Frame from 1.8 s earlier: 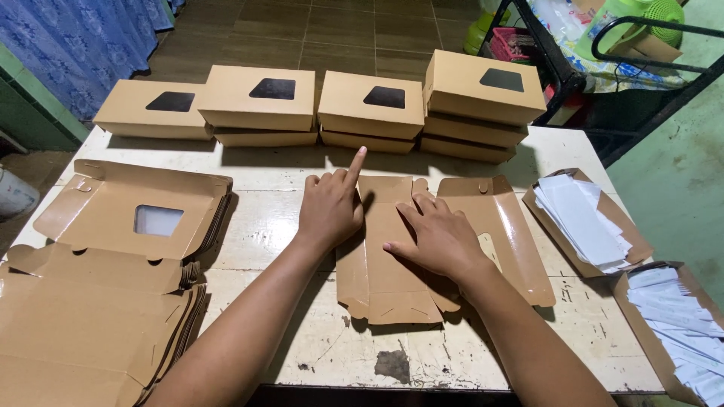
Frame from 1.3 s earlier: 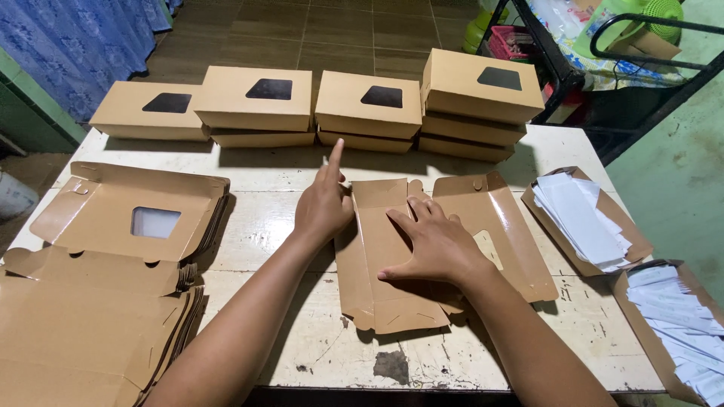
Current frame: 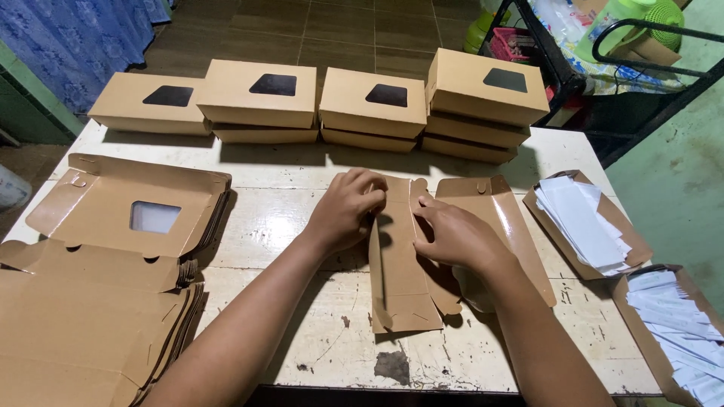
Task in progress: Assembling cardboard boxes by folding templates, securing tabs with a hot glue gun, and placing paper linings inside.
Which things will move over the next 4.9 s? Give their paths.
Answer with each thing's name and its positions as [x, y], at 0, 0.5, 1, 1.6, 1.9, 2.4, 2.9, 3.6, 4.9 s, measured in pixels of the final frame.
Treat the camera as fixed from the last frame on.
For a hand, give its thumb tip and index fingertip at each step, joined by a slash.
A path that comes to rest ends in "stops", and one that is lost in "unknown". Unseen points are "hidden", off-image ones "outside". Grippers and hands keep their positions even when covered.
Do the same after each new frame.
brown cardboard box template with window: [436, 249] [437, 248] [447, 247] [456, 241] [435, 254] [404, 302] [416, 247] [419, 253] [395, 230]
left hand: [387, 208]/[380, 210] [373, 217]/[370, 208] [383, 219]/[386, 192] [411, 238]/[400, 164] [370, 192]/[371, 145] [378, 215]/[388, 191] [344, 186]/[358, 172] [354, 208]/[359, 182] [345, 168]/[340, 147]
right hand: [412, 243]/[416, 212] [432, 234]/[425, 225] [425, 235]/[425, 225] [398, 231]/[401, 209] [405, 256]/[401, 243] [377, 304]/[373, 296] [435, 246]/[428, 228] [415, 247]/[420, 229] [405, 233]/[400, 172]

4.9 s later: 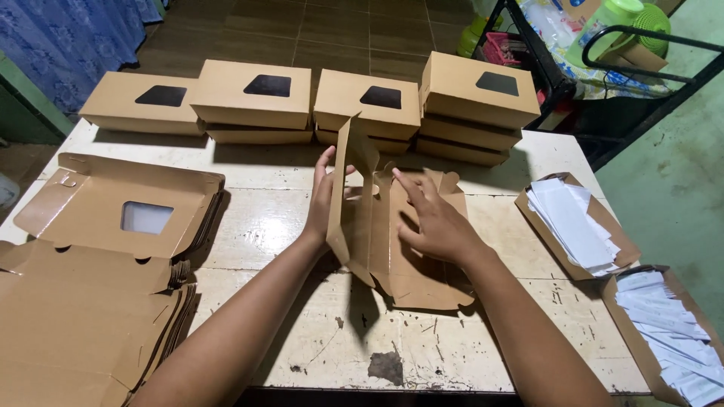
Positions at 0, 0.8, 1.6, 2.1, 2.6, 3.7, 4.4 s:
brown cardboard box template with window: [390, 232] [416, 224] [370, 235] [361, 238] [357, 237] [361, 237] [341, 238]
left hand: [340, 170]/[336, 149] [350, 182]/[349, 147] [298, 175]/[261, 112] [402, 205]/[426, 161] [395, 216]/[403, 182] [399, 205]/[415, 186] [393, 197]/[403, 187]
right hand: [400, 235]/[395, 174] [417, 216]/[411, 186] [399, 231]/[384, 207] [444, 183]/[433, 173] [429, 189]/[435, 180] [444, 178]/[441, 171] [422, 190]/[419, 180]

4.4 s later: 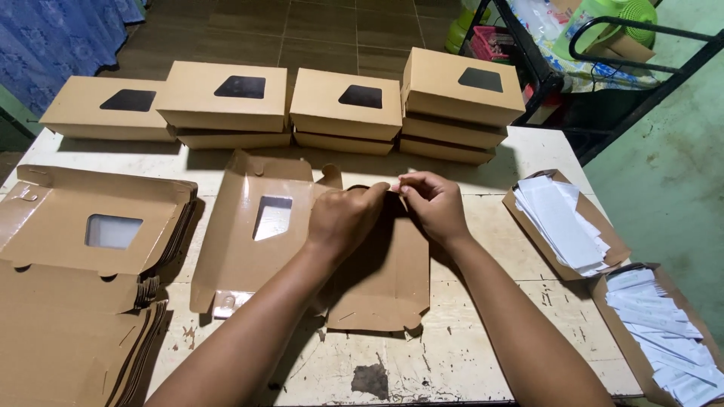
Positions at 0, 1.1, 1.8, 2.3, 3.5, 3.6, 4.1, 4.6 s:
brown cardboard box template with window: [319, 243] [331, 261] [331, 260] [326, 256] [317, 239] [318, 238] [333, 237] [314, 218]
left hand: [372, 199]/[382, 189] [399, 215]/[407, 208] [399, 220]/[409, 206] [397, 213]/[404, 203] [409, 240]/[412, 216] [427, 285]/[423, 250] [405, 299]/[409, 280] [374, 219]/[375, 211]
right hand: [403, 191]/[399, 181] [410, 206]/[412, 215] [432, 184]/[389, 185] [442, 182]/[385, 169] [406, 184]/[397, 180] [406, 186]/[399, 182] [409, 182]/[403, 175] [440, 207]/[403, 182]

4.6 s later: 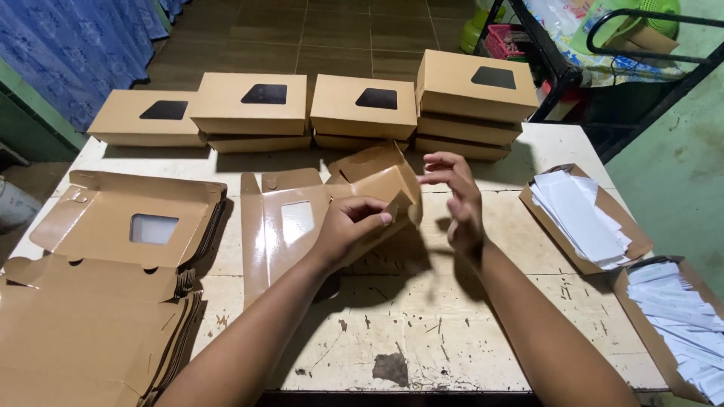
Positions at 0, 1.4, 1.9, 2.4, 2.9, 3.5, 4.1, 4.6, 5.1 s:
left hand: [390, 215]/[391, 207] [396, 223]/[398, 216] [391, 221]/[392, 220] [395, 222]/[395, 211] [398, 225]/[396, 218] [389, 217]/[384, 210] [389, 214]/[388, 203] [391, 217]/[388, 209] [406, 224]/[397, 206]
right hand: [453, 201]/[418, 178] [397, 220]/[399, 206] [400, 231]/[387, 211] [394, 224]/[382, 200] [404, 229]/[384, 190] [400, 221]/[395, 178] [400, 232]/[388, 189] [402, 228]/[384, 193] [409, 230]/[402, 219]

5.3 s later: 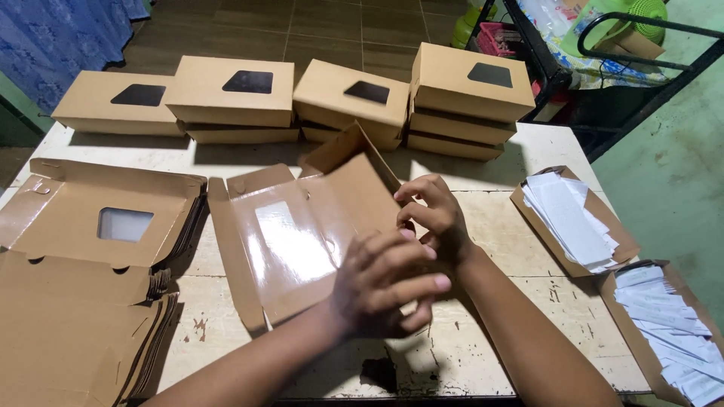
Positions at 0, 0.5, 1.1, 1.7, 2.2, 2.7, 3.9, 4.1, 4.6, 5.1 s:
brown cardboard box template with window: [317, 220] [308, 220] [306, 151] [403, 164] [441, 219] [436, 220] [444, 217] [445, 214] [439, 210] [406, 171]
left hand: [431, 296]/[444, 280] [458, 362]/[454, 366] [331, 196]/[322, 176] [354, 196]/[365, 209] [383, 204]/[379, 171] [377, 204]/[375, 171] [380, 204]/[383, 168] [383, 205]/[387, 167] [382, 200]/[378, 173] [364, 187]/[368, 180]
right hand: [404, 223]/[402, 225] [412, 261]/[411, 227] [390, 229]/[395, 225] [367, 226]/[366, 222] [376, 217]/[384, 210] [389, 225]/[396, 219] [413, 249]/[418, 250] [413, 249]/[419, 251] [382, 222]/[391, 229] [382, 220]/[391, 232]

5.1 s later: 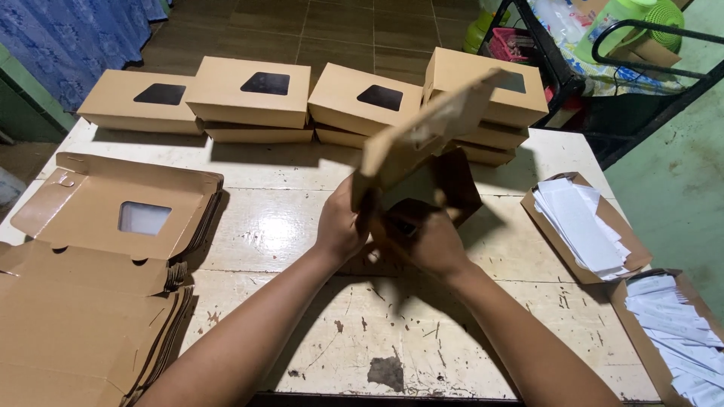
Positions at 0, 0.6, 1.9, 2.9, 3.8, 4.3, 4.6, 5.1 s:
brown cardboard box template with window: [416, 175] [405, 161] [368, 166] [357, 165] [357, 165] [359, 166] [369, 168] [369, 169]
left hand: [374, 190]/[378, 183] [358, 167]/[376, 185] [379, 196]/[395, 181] [395, 222]/[390, 218] [401, 219]/[391, 216] [402, 220]/[390, 218] [410, 229]/[395, 224] [400, 257]/[396, 241]
right hand: [391, 223]/[400, 235] [392, 209]/[391, 200] [432, 195]/[422, 183] [403, 213]/[404, 189] [403, 210]/[405, 202] [402, 209]/[402, 196] [416, 191]/[412, 194] [434, 187]/[427, 205]

